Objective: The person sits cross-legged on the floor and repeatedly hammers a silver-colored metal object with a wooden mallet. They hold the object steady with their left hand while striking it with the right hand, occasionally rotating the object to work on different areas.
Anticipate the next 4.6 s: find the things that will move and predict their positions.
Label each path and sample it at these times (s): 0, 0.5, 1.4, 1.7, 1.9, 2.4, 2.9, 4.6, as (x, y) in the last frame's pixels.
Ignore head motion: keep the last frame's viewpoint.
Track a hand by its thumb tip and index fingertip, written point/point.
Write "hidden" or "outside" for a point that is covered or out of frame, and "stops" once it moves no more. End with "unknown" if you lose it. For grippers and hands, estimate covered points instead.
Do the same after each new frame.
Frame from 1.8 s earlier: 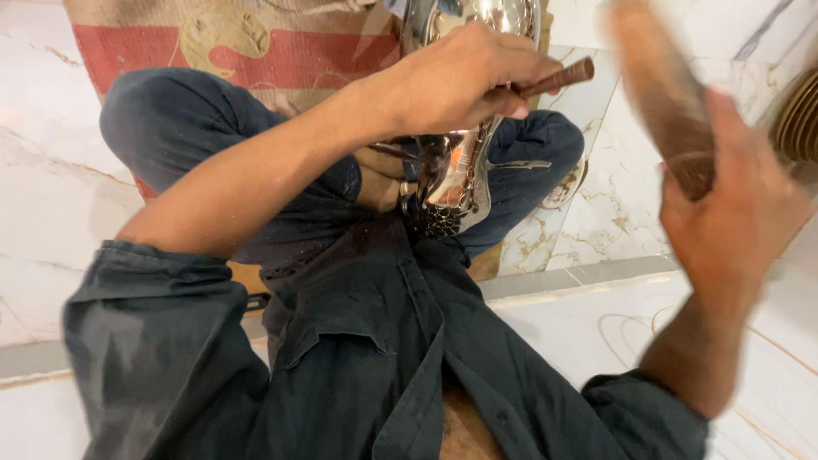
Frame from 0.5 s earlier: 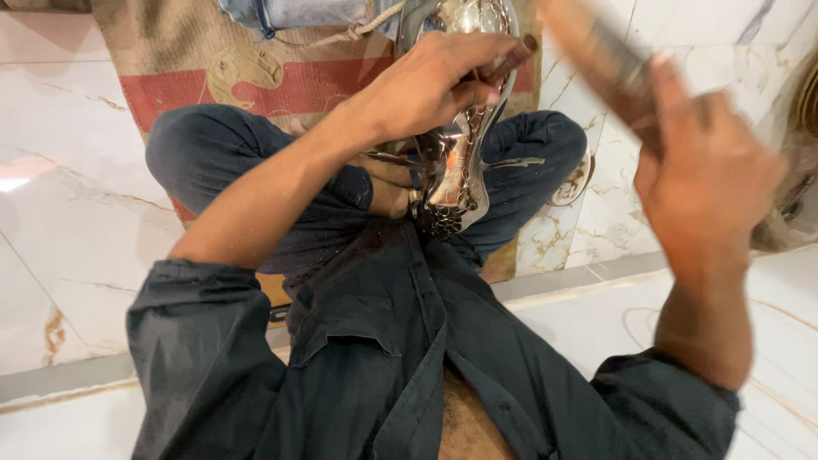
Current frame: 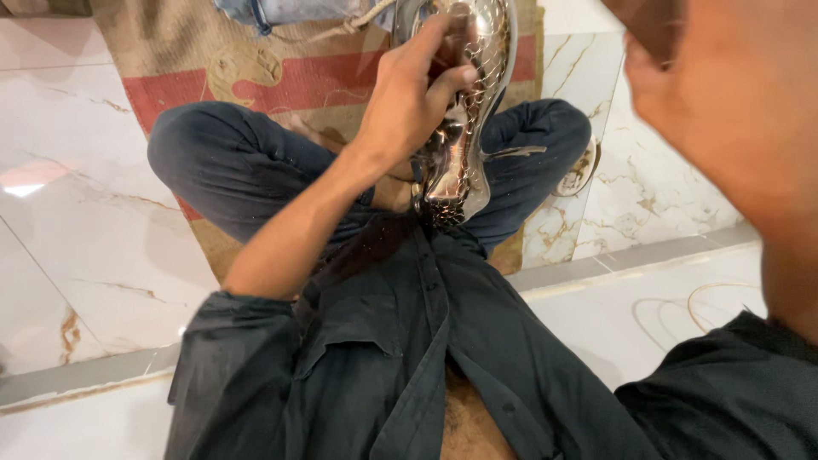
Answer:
wooden mallet: (649, 23) (486, 15) outside (736, 26) (681, 26) (766, 132) (622, 155) hidden
rusty metal punch: (452, 41) (421, 62) (468, 54) (465, 49) (475, 55) (516, 84) (523, 118) (428, 60)
left hand: (470, 71)/(467, 28) (447, 70)/(430, 54) (479, 81)/(468, 40) (479, 80)/(468, 40) (487, 85)/(481, 46) (501, 114)/(530, 72) (505, 135)/(544, 111) (456, 77)/(436, 59)
right hand: (647, 66)/(644, 4) (612, 66)/(615, 16) (638, 38)/outside (678, 86)/(699, 36) (658, 83)/outside (672, 162)/outside (647, 167)/(686, 149) unknown

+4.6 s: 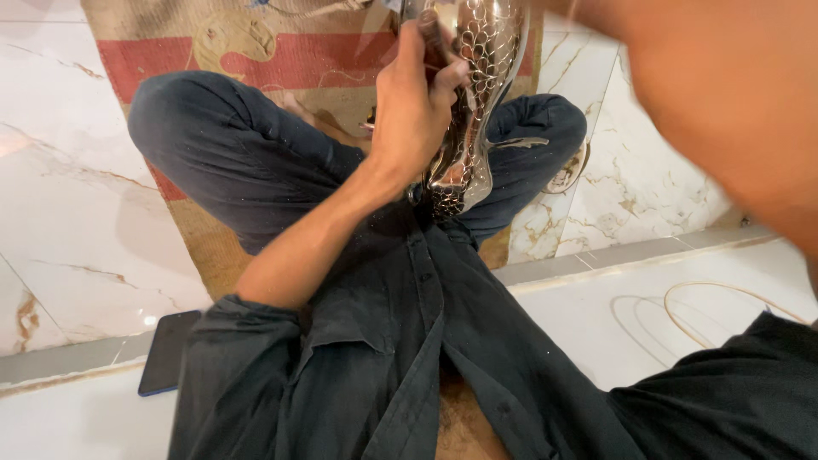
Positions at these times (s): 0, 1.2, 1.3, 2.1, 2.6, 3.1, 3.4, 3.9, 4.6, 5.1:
wooden mallet: hidden (572, 151) (641, 148) (730, 135) (723, 38) (647, 46) (635, 82) (655, 134) (684, 199) (642, 91)
rusty metal punch: (433, 45) (568, 95) (559, 98) (542, 37) (453, 41) (465, 32) (548, 55) (559, 71) (545, 108) (528, 57)
left hand: (461, 64)/(441, 44) (531, 102)/(589, 87) (520, 108)/(578, 100) (509, 63)/(550, 28) (484, 56)/(466, 28) (487, 48)/(475, 21) (522, 76)/(565, 27) (526, 97)/(591, 52) (512, 117)/(566, 100) (507, 90)/(542, 46)

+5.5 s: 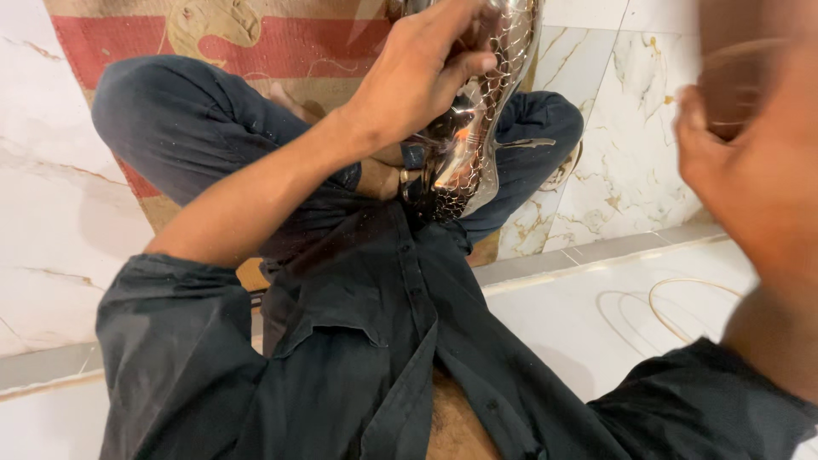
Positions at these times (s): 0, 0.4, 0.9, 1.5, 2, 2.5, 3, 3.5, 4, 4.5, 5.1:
wooden mallet: (735, 66) (718, 33) (626, 47) (656, 120) (723, 200) (708, 84) (604, 11) (614, 26) (665, 75) (713, 190) (754, 102)
rusty metal punch: (481, 28) (455, 25) (544, 38) (545, 76) (529, 106) (500, 44) (449, 37) (503, 41) (511, 54) (527, 112) (499, 64)
left hand: (489, 60)/(491, 4) (481, 52)/outside (521, 77)/(551, 16) (514, 102)/(574, 56) (499, 120)/(553, 91) (489, 77)/(508, 28) (471, 67)/(451, 24) (497, 75)/(507, 7) (494, 86)/(514, 37) (504, 124)/(550, 96) (490, 91)/(499, 58)
right hand: (683, 125)/(715, 50) (681, 77)/(708, 35) (663, 103)/(656, 8) (652, 178)/(756, 139) (619, 193)/(690, 172) (686, 146)/(759, 73) (692, 82)/(703, 22) (693, 89)/(678, 8) (700, 138)/(734, 93) (632, 185)/(701, 157) (702, 143)/(735, 67)

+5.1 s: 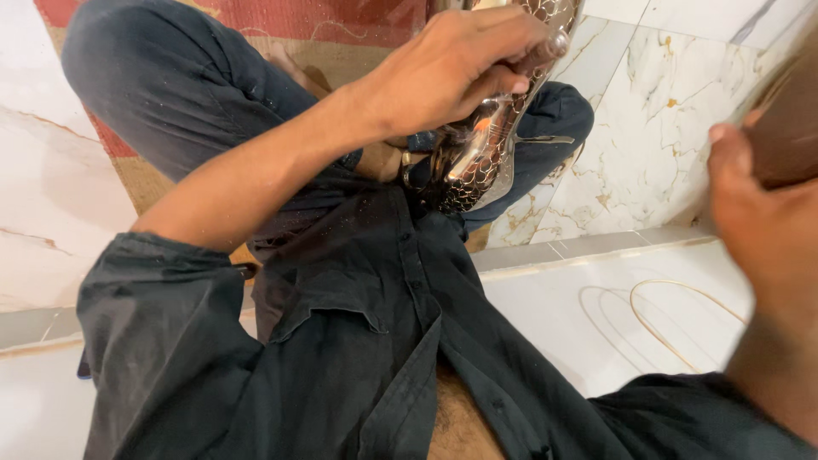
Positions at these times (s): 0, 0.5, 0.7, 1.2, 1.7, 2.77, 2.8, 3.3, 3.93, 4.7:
wooden mallet: (786, 128) (803, 39) (748, 26) (697, 25) (732, 55) (696, 176) (716, 170) (769, 104) (677, 26) (692, 60)
rusty metal punch: (537, 57) (500, 33) (491, 36) (517, 28) (509, 37) (538, 84) (556, 47) (531, 44) (521, 23) (550, 47)
left hand: (522, 85)/(538, 51) (507, 71)/(491, 40) (500, 70)/(487, 41) (518, 69)/(519, 8) (521, 78)/(533, 13) (548, 95)/(583, 70) (549, 82)/(574, 53) (525, 81)/(547, 16) (525, 71)/(521, 8) (535, 84)/(553, 36)
right hand: (724, 161)/(775, 90) (733, 94)/(733, 81) (706, 87)/(709, 22) (726, 80)/outside (730, 115)/(746, 67) (634, 175)/(723, 164) (630, 172)/(719, 153) (704, 117)/(765, 49) (705, 93)/(734, 48) (722, 120)/(761, 84)

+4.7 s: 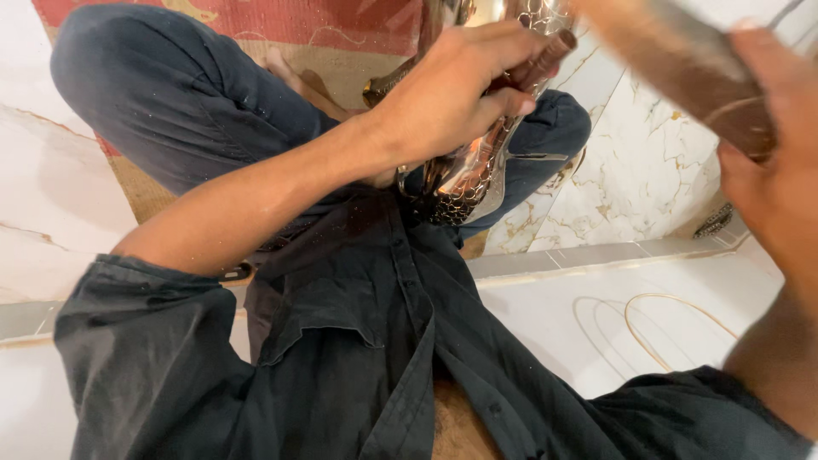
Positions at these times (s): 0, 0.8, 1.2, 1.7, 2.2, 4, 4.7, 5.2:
wooden mallet: (697, 74) (669, 118) (752, 91) (735, 23) (650, 24) (726, 180) (709, 49) (644, 47)
rusty metal punch: (543, 64) (532, 64) (522, 74) (486, 51) (482, 56) hidden (481, 64) (469, 83)
left hand: (527, 101)/(546, 53) (526, 102)/(553, 27) (519, 105)/(526, 56) (493, 88)/(479, 46) (501, 85)/(479, 55) (529, 69)/(530, 25) (495, 104)/(474, 71) (498, 111)/(478, 76)
right hand: (726, 137)/(769, 101) (656, 175)/(718, 110) (707, 134)/(732, 39) (696, 88)/(714, 25) (721, 83)/(710, 18) (623, 207)/(711, 178) (684, 93)/(697, 85) (675, 126)/(687, 99)

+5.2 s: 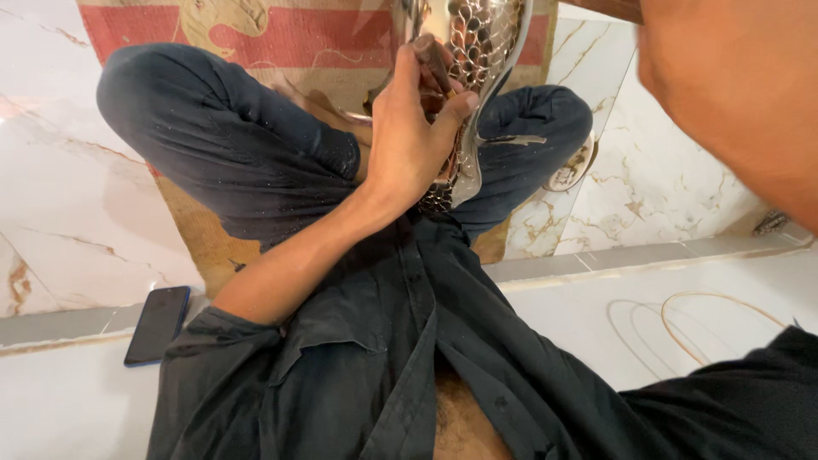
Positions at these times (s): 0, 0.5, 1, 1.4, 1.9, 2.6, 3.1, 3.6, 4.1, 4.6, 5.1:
wooden mallet: (613, 8) (661, 25) (665, 52) (610, 61) (646, 50) (586, 52) (605, 75) (673, 90) (624, 96) (583, 75) (651, 109)
rusty metal punch: (436, 68) (437, 61) (475, 50) (446, 61) (452, 67) (447, 88) (471, 103) (508, 84) (489, 84) (475, 96) (451, 129)
left hand: (469, 92)/(444, 60) (463, 90)/(443, 61) (481, 93)/(479, 63) (470, 92)/(464, 46) (472, 92)/(462, 56) (477, 102)/(450, 68) (490, 111)/(481, 98) (508, 109)/(521, 76) (506, 106)/(504, 66) (491, 111)/(488, 89) (470, 125)/(462, 125)
right hand: (660, 83)/(670, 54) (657, 91)/(663, 47) (670, 102)/(671, 49) (681, 96)/(669, 51) (669, 103)/(670, 64) (656, 112)/(662, 85) (649, 111)/(655, 88) (657, 108)/(689, 76) (613, 131)/(652, 71) (632, 118)/(649, 91) (688, 119)/(671, 76)

